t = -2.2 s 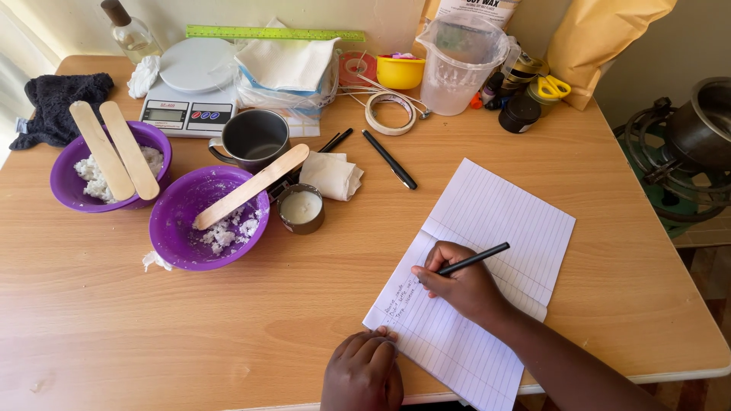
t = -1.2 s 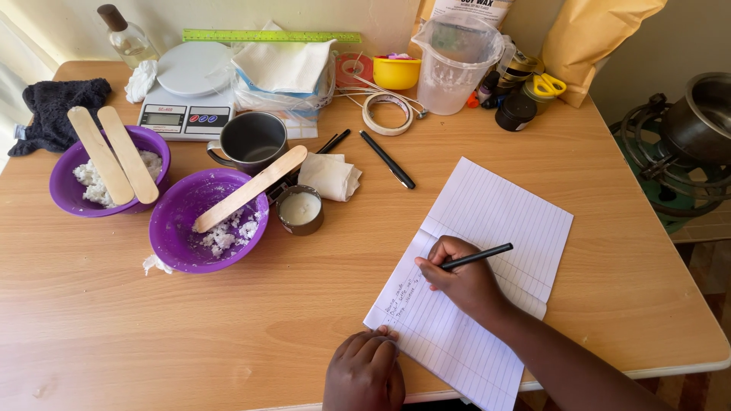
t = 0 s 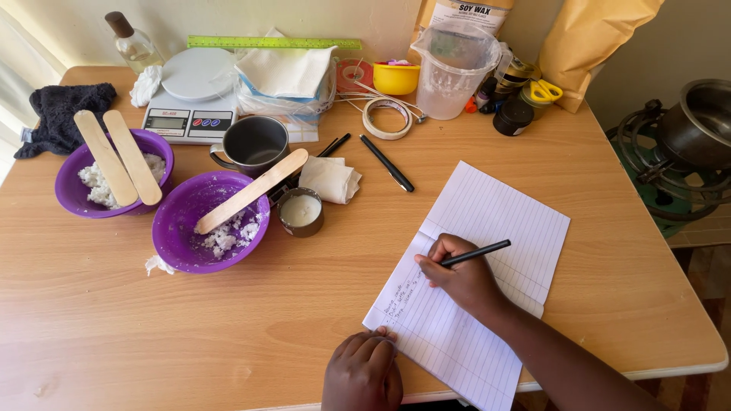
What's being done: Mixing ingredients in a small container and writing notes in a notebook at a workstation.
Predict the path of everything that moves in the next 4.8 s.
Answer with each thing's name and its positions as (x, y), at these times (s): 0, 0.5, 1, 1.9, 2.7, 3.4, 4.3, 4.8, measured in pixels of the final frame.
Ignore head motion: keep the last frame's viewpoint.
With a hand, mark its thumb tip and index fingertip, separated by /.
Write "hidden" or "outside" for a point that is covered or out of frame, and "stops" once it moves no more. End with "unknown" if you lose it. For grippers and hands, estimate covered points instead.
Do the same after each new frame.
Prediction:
black pen: (474, 253) (474, 253) (471, 294) (464, 308) (450, 290) (438, 274) (432, 275) (437, 272)
open lined notebook: (474, 282) (474, 282) (474, 282) (474, 282) (461, 271) stops
left hand: (386, 344)/(393, 350) (386, 345)/(394, 345) (389, 357)/(403, 350) (384, 356)/(398, 356) (388, 360)/(402, 352) (386, 351)/(401, 343) stops
right hand: (418, 258)/(440, 268) (422, 256)/(444, 268) (411, 298)/(429, 292) (402, 311)/(421, 318) (426, 276)/(410, 261) (391, 298)/(403, 300) (391, 299)/(410, 300) (391, 296)/(413, 299)

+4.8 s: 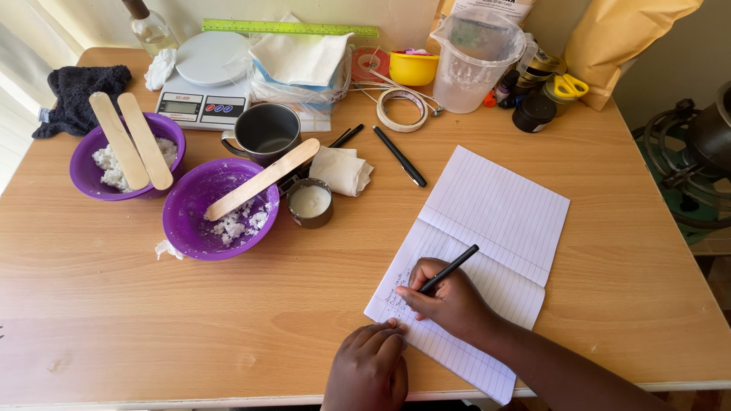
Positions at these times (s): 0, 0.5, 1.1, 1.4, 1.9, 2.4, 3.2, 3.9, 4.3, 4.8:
black pen: (447, 271) (447, 270) (448, 267) (452, 261) (454, 261) (457, 259) (461, 258) (458, 254) (466, 256) (469, 233)
left hand: (391, 347)/(405, 346) (391, 346)/(404, 345) (391, 346)/(403, 345) (392, 346)/(404, 349) (391, 345)/(403, 349) (391, 345)/(403, 349) (389, 346)/(403, 349) (388, 347)/(403, 347) (389, 350)/(404, 348) (435, 371)/(429, 343)
right hand: (398, 292)/(420, 296) (400, 289)/(421, 294) (399, 286)/(420, 291) (406, 280)/(425, 285) (407, 280)/(427, 285) (408, 274)/(430, 281) (411, 272)/(433, 279) (412, 267)/(433, 276) (414, 265)/(435, 276) (421, 256)/(438, 235)

